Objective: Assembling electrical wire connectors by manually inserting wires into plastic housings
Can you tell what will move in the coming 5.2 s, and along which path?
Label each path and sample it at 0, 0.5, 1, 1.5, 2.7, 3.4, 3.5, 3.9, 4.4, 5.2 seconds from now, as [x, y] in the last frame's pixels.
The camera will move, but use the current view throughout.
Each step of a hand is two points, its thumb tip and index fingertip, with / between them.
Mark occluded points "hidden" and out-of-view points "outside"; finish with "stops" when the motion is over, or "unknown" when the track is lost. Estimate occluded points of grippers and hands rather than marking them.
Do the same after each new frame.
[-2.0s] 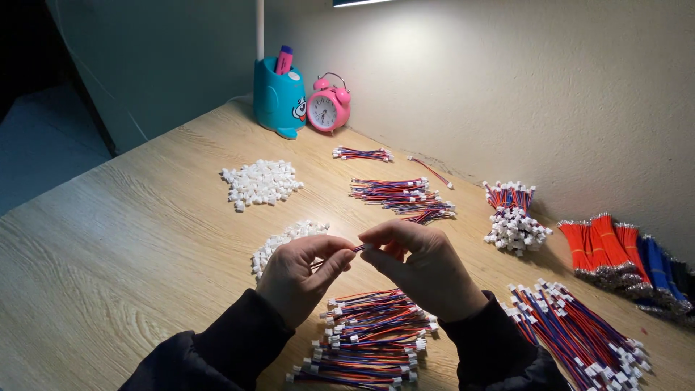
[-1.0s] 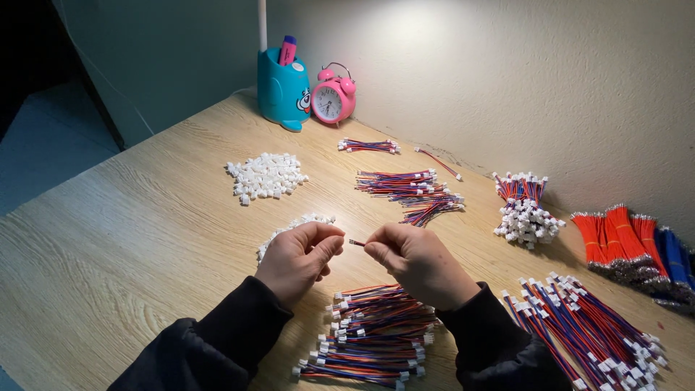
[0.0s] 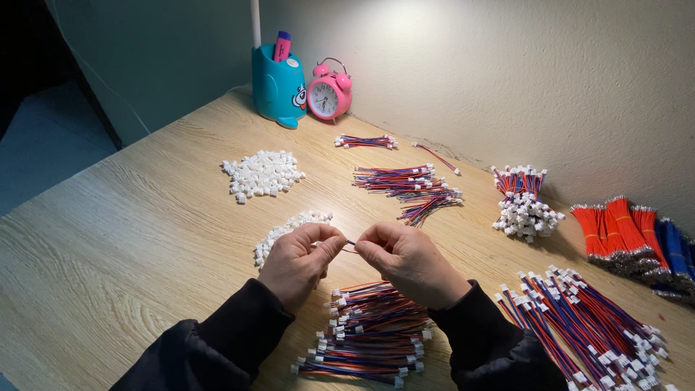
white plastic connector housing: hidden hidden hidden hidden [338, 244] [345, 248] [345, 248] [350, 253] [349, 248] [343, 246]
left hand: [340, 237]/[343, 243] [342, 239]/[342, 243] [341, 240]/[341, 242] [329, 242]/[329, 229] [338, 247]/[340, 238] [342, 247]/[347, 242] stops
right hand: [358, 247]/[358, 250] [361, 248]/[360, 251] [361, 252]/[358, 254] [372, 251]/[370, 252] [371, 254]/[367, 257] [367, 256]/[367, 259] [366, 256]/[366, 259] [366, 256]/[366, 261] stops

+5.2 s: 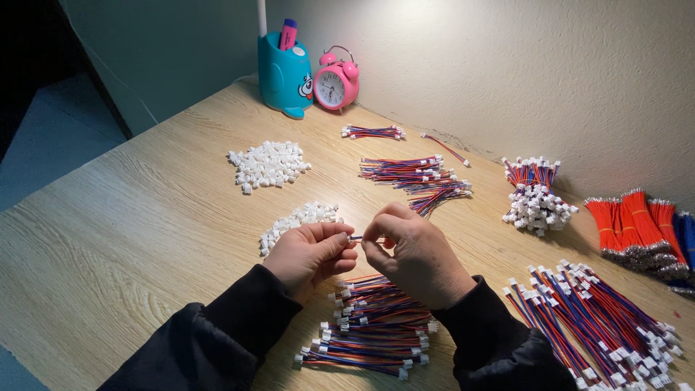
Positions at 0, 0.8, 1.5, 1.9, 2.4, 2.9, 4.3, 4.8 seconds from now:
red, blue and orange wire lead: hidden hidden hidden hidden [437, 197] [450, 175] [372, 222] [375, 235]
left hand: [346, 235]/[351, 233] [343, 237]/[346, 232] [360, 261]/[368, 261] [360, 262]/[367, 261] [360, 262]/[368, 260] [356, 247]/[364, 233] [340, 228]/[343, 234] [341, 223]/[348, 226]
right hand: [367, 244]/[370, 246] [355, 241]/[358, 244] [475, 190]/[466, 175] [459, 195]/[460, 190] [447, 207]/[451, 194] [457, 181]/[461, 171] [401, 215]/[404, 196] [374, 230]/[372, 236]

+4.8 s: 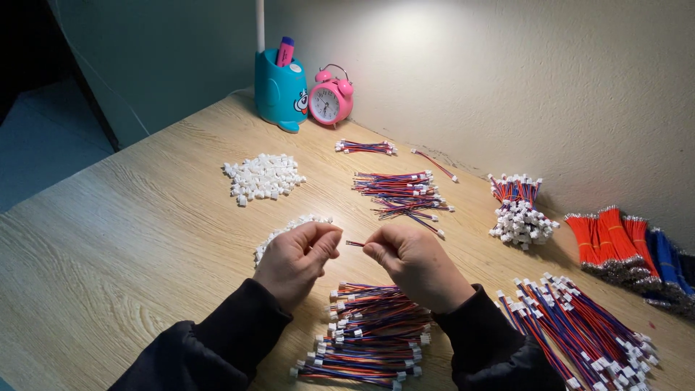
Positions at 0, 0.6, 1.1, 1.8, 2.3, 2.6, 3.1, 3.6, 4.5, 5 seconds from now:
red, blue and orange wire lead: [369, 247] [369, 245] [365, 252] [375, 253] [369, 257] [367, 259] [366, 258] [367, 258] stops
left hand: [337, 235]/[343, 238] [342, 243]/[343, 248] [338, 238]/[339, 238] [337, 233]/[335, 234] [339, 251]/[341, 246] [346, 251]/[345, 252] [347, 250]/[345, 249] [337, 246]/[340, 241] [337, 251]/[335, 233] [342, 255]/[338, 234]
right hand: [369, 242]/[367, 248] [365, 245]/[359, 242] [361, 247]/[360, 250] [372, 250]/[370, 252] [368, 253]/[362, 254] [365, 257]/[360, 258] [364, 255]/[361, 258] [366, 256]/[363, 258] [362, 261]/[362, 264] [361, 260]/[363, 266]

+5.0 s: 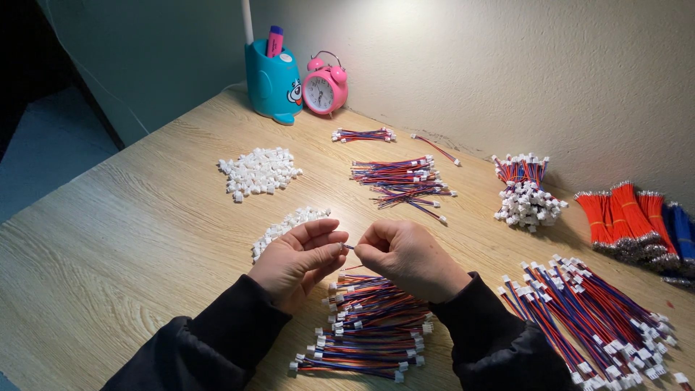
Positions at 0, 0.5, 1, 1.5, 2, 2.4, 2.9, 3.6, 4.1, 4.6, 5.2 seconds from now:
left hand: [339, 248]/[335, 226] [343, 252]/[339, 227] [339, 240]/[337, 230] [342, 244]/[341, 235] [340, 244]/[344, 237] [343, 245]/[346, 239] [340, 243]/[345, 238] [334, 236]/[336, 229] stops
right hand: [358, 252]/[361, 257] [357, 253]/[361, 257] [359, 250]/[358, 253] [358, 248]/[357, 251] [357, 249]/[356, 250] [352, 246]/[353, 250] [352, 245]/[349, 246] [352, 249]/[355, 249] stops

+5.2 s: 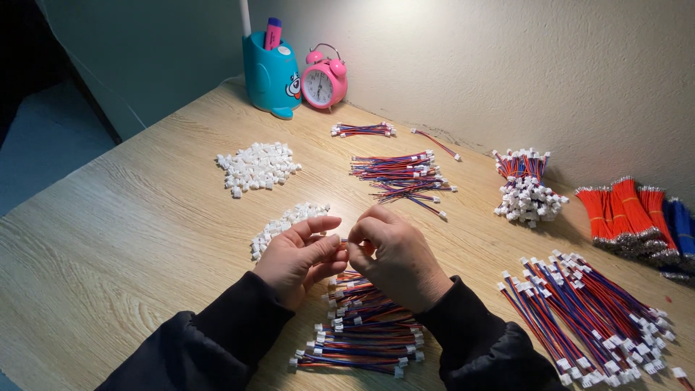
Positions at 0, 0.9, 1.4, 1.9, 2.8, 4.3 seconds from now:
red, blue and orange wire lead: [427, 205] [425, 187] [367, 197] [330, 248] [367, 247] [373, 240]
left hand: [336, 236]/[337, 224] [378, 293]/[378, 270] [344, 244]/[337, 207] [348, 242]/[354, 246] [345, 242]/[345, 244] [327, 234]/[325, 220]
right hand: [352, 243]/[357, 247] [439, 186]/[442, 189] [394, 205]/[396, 184] [354, 241]/[350, 226] [359, 242]/[357, 247] [366, 235]/[365, 238]

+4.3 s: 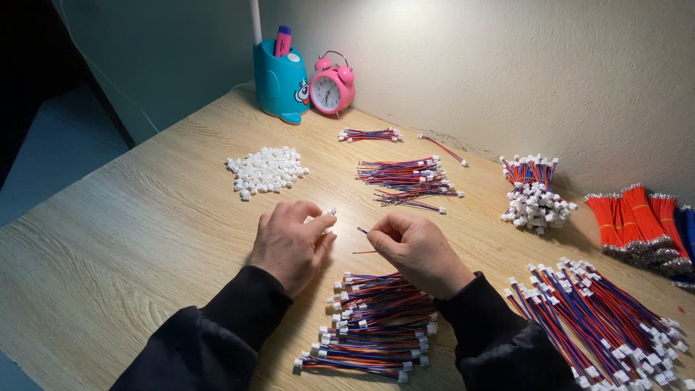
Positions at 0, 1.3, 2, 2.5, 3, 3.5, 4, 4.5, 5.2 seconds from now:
left hand: [333, 235]/[332, 221] [352, 243]/[352, 243] [344, 236]/[347, 232] [343, 237]/[351, 233] [344, 237]/[350, 234] [348, 241]/[351, 234] [351, 241]/[354, 235] [353, 240]/[354, 235] [343, 234]/[348, 230]

